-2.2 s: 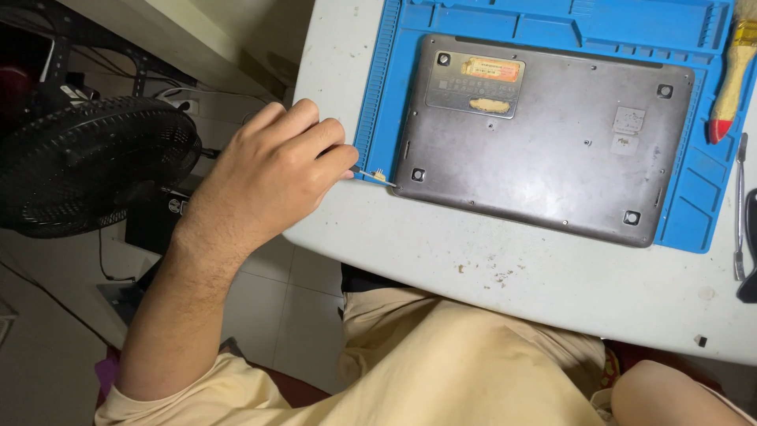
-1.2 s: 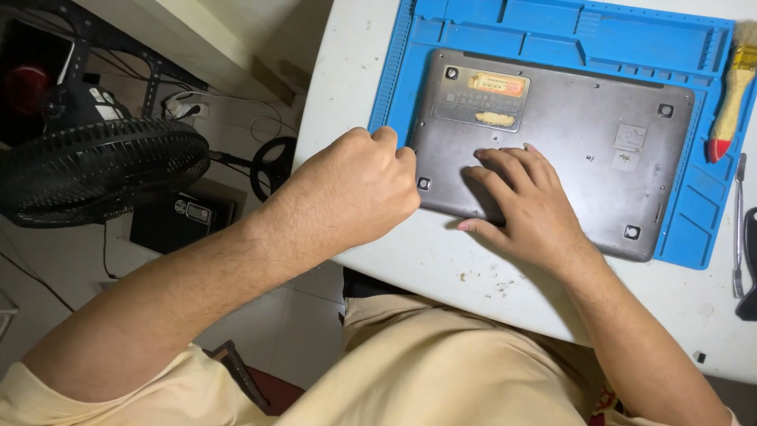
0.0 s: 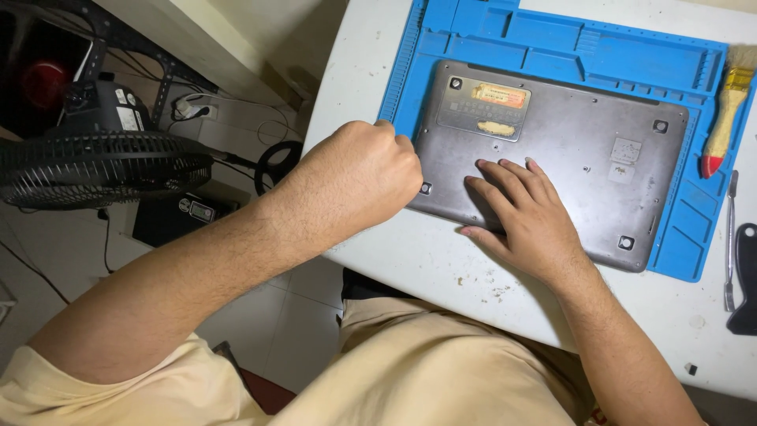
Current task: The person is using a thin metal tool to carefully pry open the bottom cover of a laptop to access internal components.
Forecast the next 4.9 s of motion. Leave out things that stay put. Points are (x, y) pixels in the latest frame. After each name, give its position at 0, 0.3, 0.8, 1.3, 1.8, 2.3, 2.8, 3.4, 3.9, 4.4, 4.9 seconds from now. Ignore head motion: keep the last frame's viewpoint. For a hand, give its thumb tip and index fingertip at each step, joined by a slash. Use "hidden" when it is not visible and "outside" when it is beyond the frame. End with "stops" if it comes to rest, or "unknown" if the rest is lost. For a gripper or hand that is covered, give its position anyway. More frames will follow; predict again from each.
left hand: (366, 160)/(375, 192) (375, 160)/(387, 187) (374, 160)/(392, 183) (375, 163)/(390, 190) (388, 158)/(404, 184) (388, 156)/(402, 180) (390, 157)/(407, 178) (387, 162)/(401, 186) (388, 159)/(401, 184) (377, 157)/(391, 187) (390, 101)/(341, 104)
right hand: (460, 233)/(469, 180) (461, 232)/(470, 180) (461, 227)/(471, 179) (466, 223)/(474, 176) (467, 224)/(475, 176) (466, 223)/(475, 176) (467, 225)/(474, 176) (468, 226)/(476, 176) (468, 227)/(475, 176) (468, 228)/(475, 176) (505, 189)/(513, 171)

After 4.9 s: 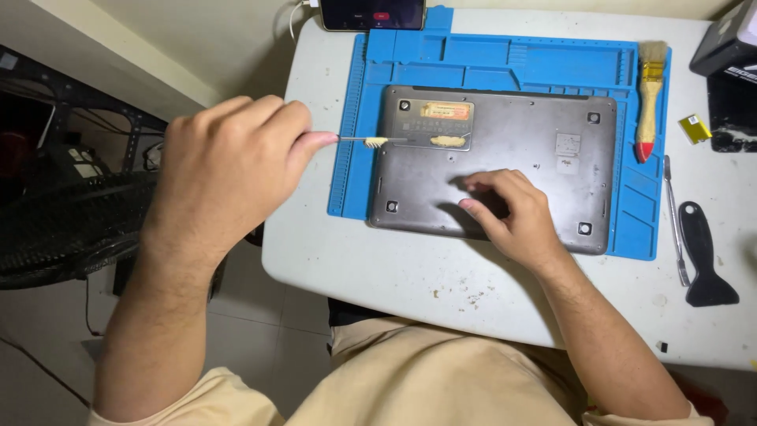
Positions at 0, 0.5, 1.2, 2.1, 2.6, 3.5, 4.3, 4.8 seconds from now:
thin black-handled screwdriver: (352, 140) (395, 129) (403, 135) (498, 134) (507, 145) (507, 144) (509, 148) (464, 144)
left hand: (337, 138)/(290, 147) (369, 144)/(366, 156) (371, 146)/(372, 164) (473, 169)/(477, 187) (478, 174)/(480, 193) (479, 172)/(482, 195) (483, 175)/(481, 200) (429, 155)/(433, 179)
right hand: (463, 202)/(468, 184) (388, 224)/(387, 218) (413, 206)/(418, 199) (524, 143)/(563, 125) (525, 137)/(579, 137) (522, 140)/(581, 136) (525, 141)/(564, 139) (541, 137)/(576, 136)

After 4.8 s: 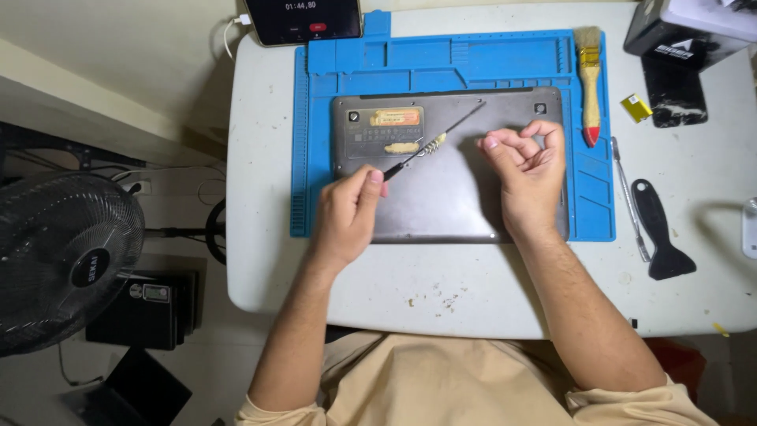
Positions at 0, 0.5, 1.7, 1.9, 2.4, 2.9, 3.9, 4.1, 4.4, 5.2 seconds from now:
thin black-handled screwdriver: (413, 156) (370, 229) (377, 225) (389, 232) hidden hidden hidden hidden hidden hidden
left hand: (378, 172)/(387, 195) (329, 209)/(341, 222) (328, 201)/(345, 226) (356, 207)/(357, 241) (401, 224)/(387, 252) (403, 212)/(406, 239) (403, 215)/(415, 245) (395, 221)/(403, 248) (398, 218)/(411, 248) (398, 219)/(411, 240)
right hand: (491, 137)/(525, 132) (437, 190)/(435, 186) (448, 182)/(448, 179) stops

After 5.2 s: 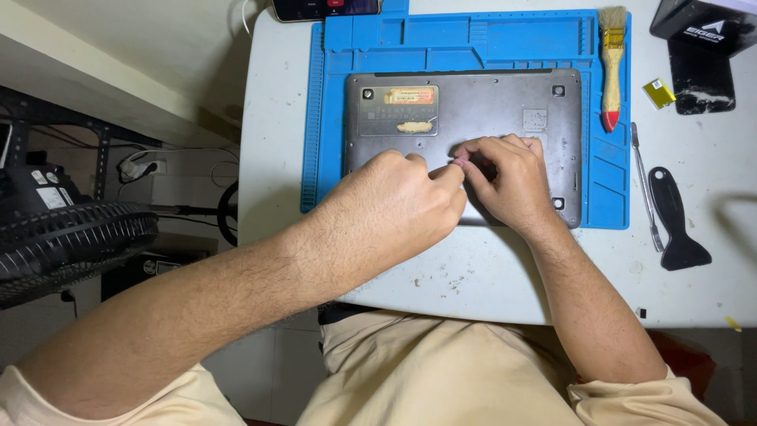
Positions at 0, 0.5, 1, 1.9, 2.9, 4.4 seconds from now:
thin black-handled screwdriver: hidden hidden hidden hidden (425, 148) (443, 155)
left hand: (405, 190)/(417, 212) (396, 192)/(411, 216) (405, 187)/(416, 208) (381, 180)/(392, 198) (388, 144)/(384, 180) (420, 168)/(413, 174)
right hand: (457, 160)/(459, 160) (456, 163)/(458, 160) (448, 209)/(442, 173) (435, 230)/(435, 172) (503, 129)/(506, 117) (473, 143)/(475, 142)

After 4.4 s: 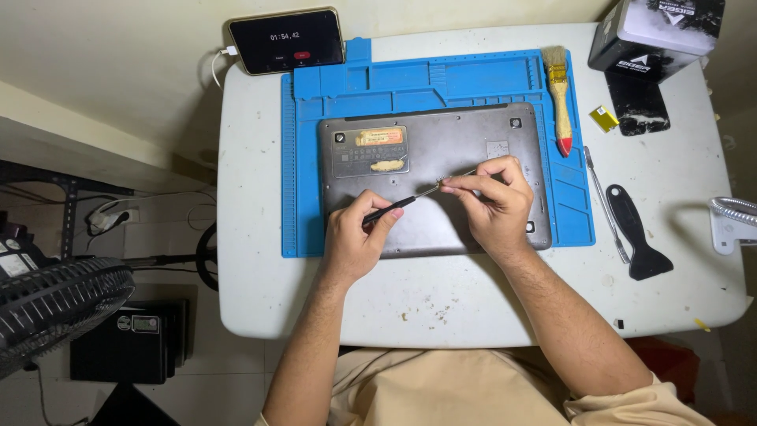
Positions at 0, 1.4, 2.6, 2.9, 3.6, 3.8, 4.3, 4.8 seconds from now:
thin black-handled screwdriver: (419, 195) (423, 193) (423, 195) (423, 194) (423, 197) (423, 196) (424, 223) (461, 227)
left hand: (398, 209)/(392, 214) (399, 208)/(391, 212) (400, 209)/(391, 212) (400, 210)/(391, 212) (401, 210)/(391, 213) (400, 209)/(391, 212) (399, 217)/(391, 217) (462, 214)/(443, 217)
right hand: (445, 182)/(447, 181) (448, 177)/(465, 165) (451, 181)/(478, 157) (451, 183)/(481, 159) (450, 187)/(482, 159) (450, 186)/(482, 159) (464, 230)/(467, 202) (476, 245)/(486, 224)

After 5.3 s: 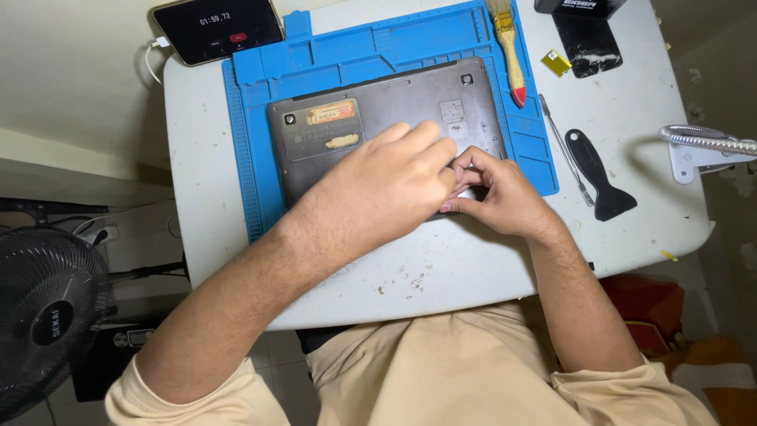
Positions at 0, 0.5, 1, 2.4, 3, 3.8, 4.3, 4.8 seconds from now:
left hand: (444, 173)/(435, 178) (486, 206)/(483, 224) (464, 197)/(465, 220) (466, 176)/(464, 191) (469, 173)/(474, 180) (482, 185)/(490, 186) (467, 169)/(473, 175) (468, 173)/(470, 187)
right hand: (445, 210)/(457, 183) (497, 179)/(490, 170) (483, 154)/(508, 151) (478, 156)/(500, 147) (490, 157)/(509, 153) (480, 155)/(508, 150) stops

